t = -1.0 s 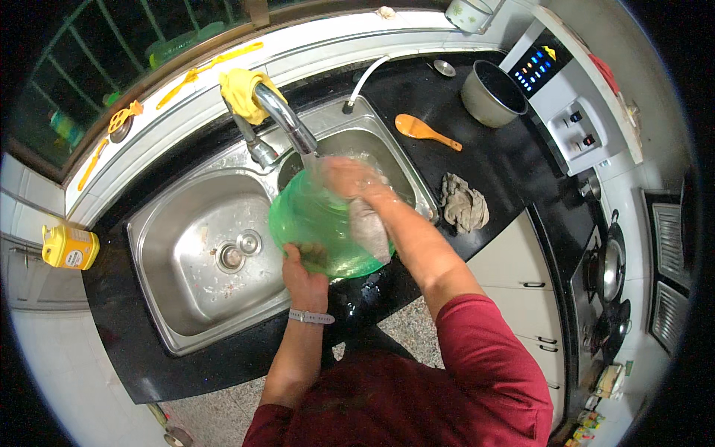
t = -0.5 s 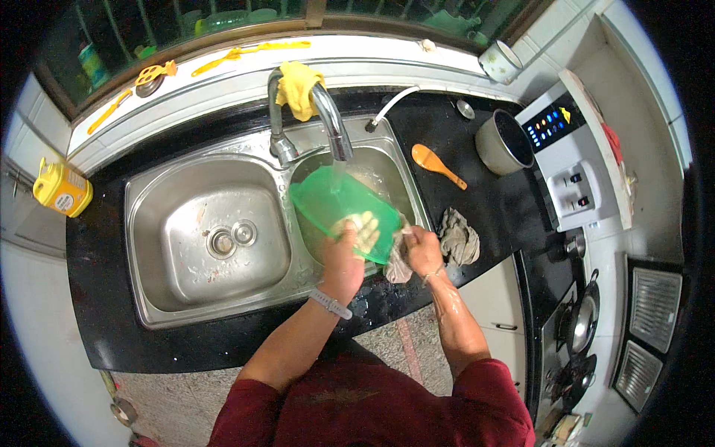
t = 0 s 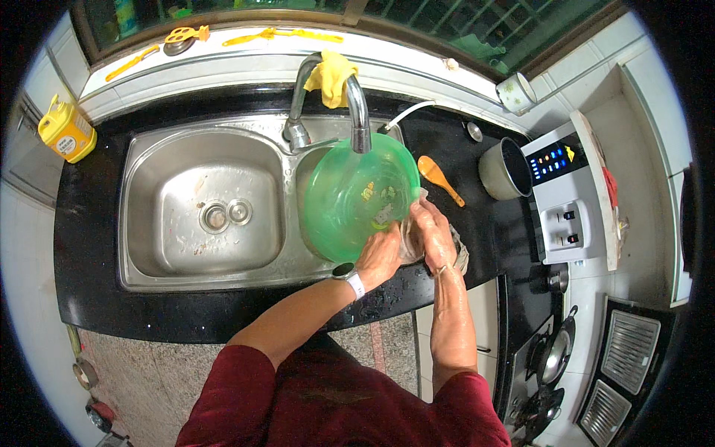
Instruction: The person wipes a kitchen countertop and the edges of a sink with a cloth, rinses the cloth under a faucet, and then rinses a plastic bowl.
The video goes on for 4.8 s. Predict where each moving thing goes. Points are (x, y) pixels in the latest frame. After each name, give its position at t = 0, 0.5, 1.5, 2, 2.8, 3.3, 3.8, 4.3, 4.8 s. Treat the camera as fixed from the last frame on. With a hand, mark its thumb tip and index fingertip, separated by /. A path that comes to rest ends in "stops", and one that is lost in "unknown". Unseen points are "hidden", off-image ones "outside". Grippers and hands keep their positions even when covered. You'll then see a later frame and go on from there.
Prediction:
green plastic bowl: (362, 199) (365, 206) (356, 216) (350, 224) (301, 223) (193, 218) (155, 205) (110, 202) (82, 280)
pale grey dishcloth: (413, 232) (431, 232) (375, 222) (377, 212) (396, 140) (314, 55) (266, 58) stops
curved chrome faucet spout: (351, 87) (351, 87) (351, 87) (351, 87) (351, 87) (351, 87) (357, 89) (240, 72) (234, 55)
left hand: (395, 246)/(398, 233) (308, 237)/(313, 221) (339, 260)/(339, 243) (337, 259)/(338, 242) (279, 273)/(282, 251) (193, 276)/(174, 253) (152, 271)/(118, 243) (120, 281)/(84, 260) (122, 345)/(95, 336)
right hand: (418, 207)/(414, 204) (422, 221)/(424, 222) (347, 258)/(344, 245) (351, 227)/(354, 214) (432, 106)/(425, 95) (303, 48)/(302, 38) (370, 132)/(363, 131) (212, 110)/(232, 116) (202, 80)/(218, 83)

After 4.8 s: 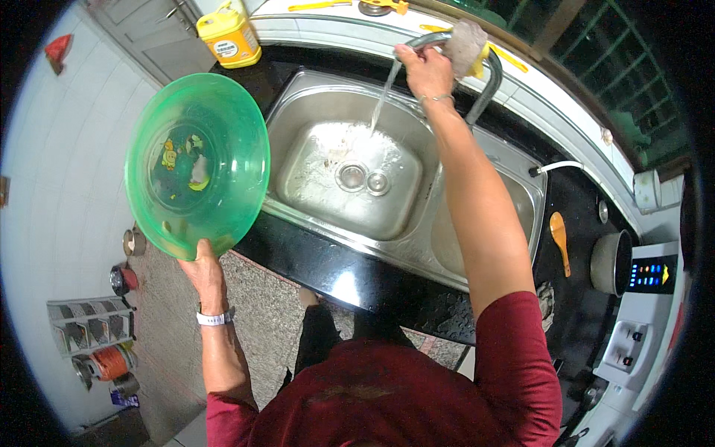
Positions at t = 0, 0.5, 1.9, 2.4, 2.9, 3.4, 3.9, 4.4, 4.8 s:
green plastic bowl: (198, 165) (173, 242) (167, 418) (137, 410) (104, 405) (82, 392) (83, 376) (89, 375) (83, 376)
left hand: (205, 239)/(180, 218) (188, 295)/(185, 280) (191, 425)/(192, 423) (154, 418)/(154, 416) (115, 411)/(116, 409) (90, 398)/(91, 397) (90, 385)/(89, 384) (97, 388)/(95, 387) (86, 389)/(89, 391)
right hand: (400, 49)/(411, 58) (383, 192)/(385, 199) (148, 352)/(150, 349) (157, 311)/(159, 309) (119, 323)/(122, 322) (117, 329)/(119, 329) (108, 347)/(112, 345) (116, 351)/(120, 351) (129, 355)/(133, 354)

